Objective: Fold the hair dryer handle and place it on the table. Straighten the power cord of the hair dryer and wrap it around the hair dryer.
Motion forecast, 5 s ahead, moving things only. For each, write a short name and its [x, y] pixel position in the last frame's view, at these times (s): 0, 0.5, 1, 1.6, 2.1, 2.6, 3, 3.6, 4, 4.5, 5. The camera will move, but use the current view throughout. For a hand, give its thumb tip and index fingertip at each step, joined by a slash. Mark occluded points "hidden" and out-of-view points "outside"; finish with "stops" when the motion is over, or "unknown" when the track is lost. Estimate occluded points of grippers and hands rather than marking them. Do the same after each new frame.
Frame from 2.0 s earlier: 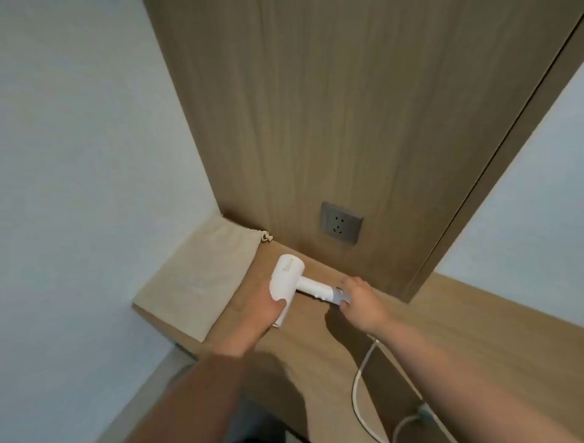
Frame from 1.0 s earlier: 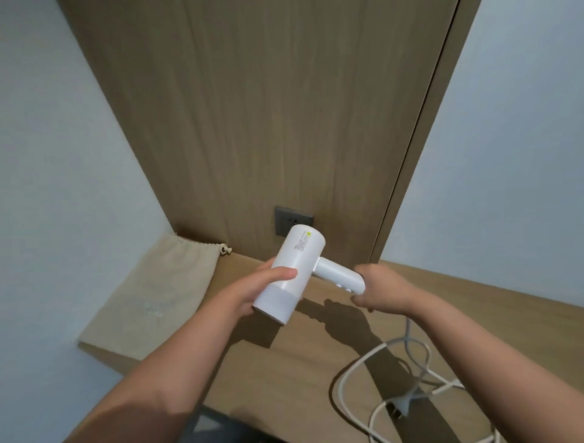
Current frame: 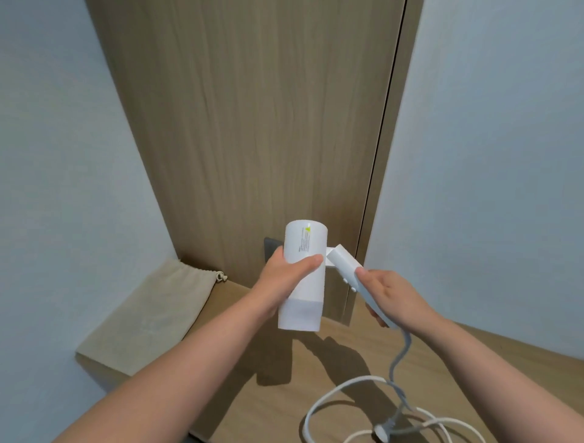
white folding hair dryer: [308, 272] [305, 282] [327, 297] [294, 337] [275, 346] [261, 337] stops
white power cord with plug: [394, 402] [394, 402] [394, 402] [394, 402] [361, 421] [357, 421] [363, 403] [355, 401] [367, 407] [373, 401] [380, 398]
left hand: [322, 258]/[308, 251] [310, 259]/[297, 262] [315, 318]/[293, 250] [284, 365]/[294, 307] [270, 373]/[274, 320] [299, 376]/[302, 366] [313, 377]/[309, 380] [304, 345]/[305, 349] [300, 367]/[297, 367] outside [351, 404]/[341, 414]
right hand: [355, 269]/[354, 291] [338, 277]/[333, 289] [357, 278]/[367, 299] [353, 302]/[351, 303] [364, 379]/[371, 367] [361, 353]/[368, 362] [374, 333]/[376, 331] [381, 370]/[376, 372] outside [417, 435]/[414, 441] [418, 393]/[420, 402]

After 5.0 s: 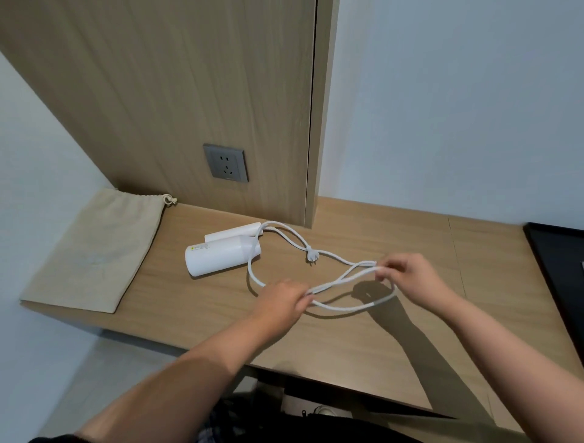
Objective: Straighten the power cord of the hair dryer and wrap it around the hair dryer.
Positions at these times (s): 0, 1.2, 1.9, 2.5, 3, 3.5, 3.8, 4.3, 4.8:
white power cord with plug: [338, 281] [342, 254] [344, 246] [369, 241] [375, 267] [357, 272] [352, 266] [363, 269] [373, 255]
left hand: [313, 292]/[305, 302] [297, 229]/[298, 248] [293, 224]/[297, 240] [278, 227]/[291, 238] [274, 281]/[300, 291] [306, 285]/[320, 261] [329, 267]/[331, 264] [311, 223]/[324, 250] [296, 257]/[304, 254]
right hand: [374, 272]/[376, 279] [376, 216]/[371, 179] [370, 195]/[369, 186] [398, 172]/[395, 187] [422, 210]/[418, 209] [373, 267]/[361, 251] [358, 271]/[369, 276] [425, 191]/[419, 204] [398, 228]/[402, 199]

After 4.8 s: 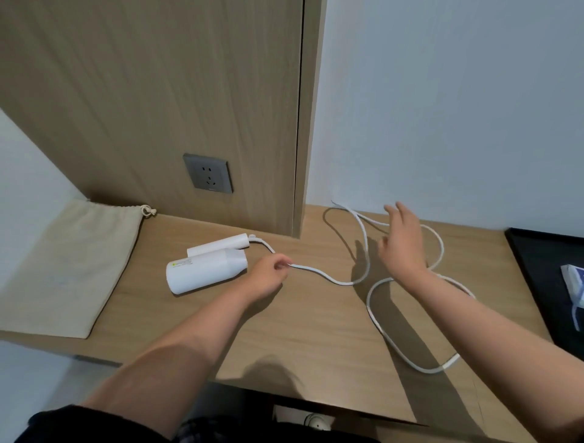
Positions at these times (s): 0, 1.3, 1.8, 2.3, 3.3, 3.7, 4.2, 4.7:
white folding hair dryer: [207, 267] [233, 261] [266, 238] [267, 222] [280, 267] [284, 268] [283, 275] [275, 273]
white power cord with plug: [367, 276] [364, 267] [357, 295] [382, 273] [350, 258] [366, 266] [365, 270] [362, 257]
left hand: [284, 271]/[292, 267] [226, 284]/[218, 270] [246, 244]/[245, 240] [243, 221]/[253, 230] [259, 278]/[255, 248] [259, 279]/[263, 248] [277, 261]/[281, 250] [262, 262]/[270, 252]
right hand: [387, 240]/[390, 209] [276, 241]/[277, 266] [307, 227]/[307, 235] [332, 260]/[326, 239] [281, 230]/[313, 220] [266, 223]/[287, 242] [262, 225]/[275, 244] [292, 213]/[299, 223]

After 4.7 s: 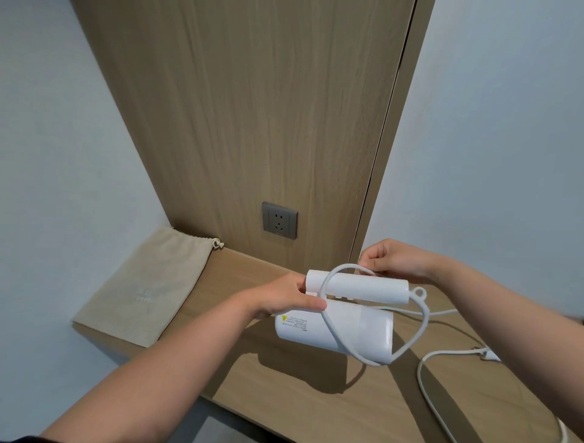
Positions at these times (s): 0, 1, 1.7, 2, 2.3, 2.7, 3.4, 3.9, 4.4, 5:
white folding hair dryer: [339, 320] [324, 276] [325, 287] [327, 285] [321, 293] [320, 293] [328, 318] stops
white power cord with plug: [422, 320] [386, 344] [382, 349] [373, 361] [386, 372] [353, 316] [389, 330] [388, 334] stops
left hand: [327, 307]/[331, 299] [309, 263]/[315, 276] [308, 272]/[313, 283] [309, 271]/[319, 286] [303, 276]/[310, 292] [310, 273]/[309, 291] [331, 306]/[322, 303] [333, 308]/[326, 304] [331, 309]/[327, 300] [331, 297]/[318, 279]
right hand: [355, 266]/[362, 277] [368, 259]/[355, 281] [365, 277]/[366, 285] [357, 275]/[361, 288] [363, 286]/[359, 316] [353, 316]/[359, 330] [346, 285]/[352, 288] [332, 276]/[341, 276] [330, 272]/[345, 295] [329, 269]/[339, 293]

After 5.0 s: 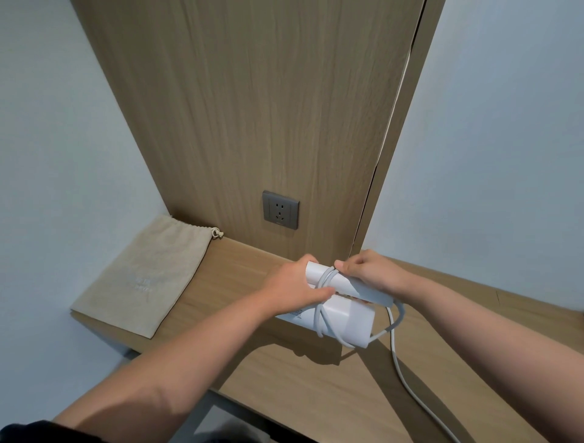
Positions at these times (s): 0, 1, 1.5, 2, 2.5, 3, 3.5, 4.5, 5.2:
white folding hair dryer: [330, 309] [324, 281] [321, 286] [319, 291] [309, 294] [317, 323] [328, 328] [327, 320] [316, 314]
white power cord with plug: [392, 329] [382, 309] [354, 296] [344, 309] [337, 318] [330, 308] [332, 317] [330, 322] [312, 321]
left hand: [333, 289]/[320, 271] [306, 261]/[317, 274] [305, 265]/[315, 281] [304, 264]/[306, 278] [303, 270]/[279, 275] [325, 292]/[307, 302] [330, 292]/[329, 307] [329, 295]/[320, 285] [315, 285]/[312, 284]
right hand: [331, 261]/[342, 285] [361, 279]/[360, 296] [356, 298]/[351, 309] [355, 313]/[363, 322] [340, 326]/[344, 341] [333, 288]/[349, 288] [335, 283]/[337, 289] [337, 263]/[344, 290] [351, 278]/[355, 293]

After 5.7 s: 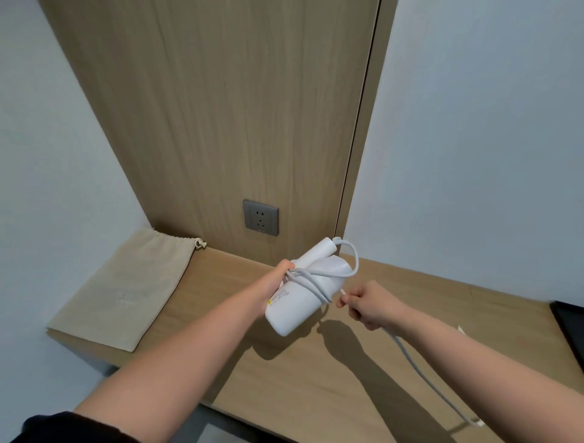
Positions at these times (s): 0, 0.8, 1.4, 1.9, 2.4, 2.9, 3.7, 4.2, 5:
white folding hair dryer: [307, 290] [327, 295] [324, 307] [331, 313] [332, 317] [331, 317] [315, 300] [313, 282] [309, 281]
white power cord with plug: [315, 285] [336, 296] [332, 309] [331, 311] [330, 315] [330, 316] [314, 309] [316, 280] [310, 277]
left hand: [296, 269]/[301, 281] [317, 269]/[308, 280] [328, 282]/[306, 268] [333, 284]/[319, 282] [334, 282]/[323, 285] [340, 290]/[323, 284] [310, 268]/[309, 279] [306, 259]/[315, 271] [295, 265]/[305, 286]
right hand: [343, 292]/[341, 309] [366, 318]/[374, 320] [350, 301]/[363, 299] [347, 273]/[349, 276] [347, 268]/[357, 293] [347, 269]/[354, 293] [364, 263]/[359, 274] [351, 272]/[354, 291] [336, 281]/[324, 285]

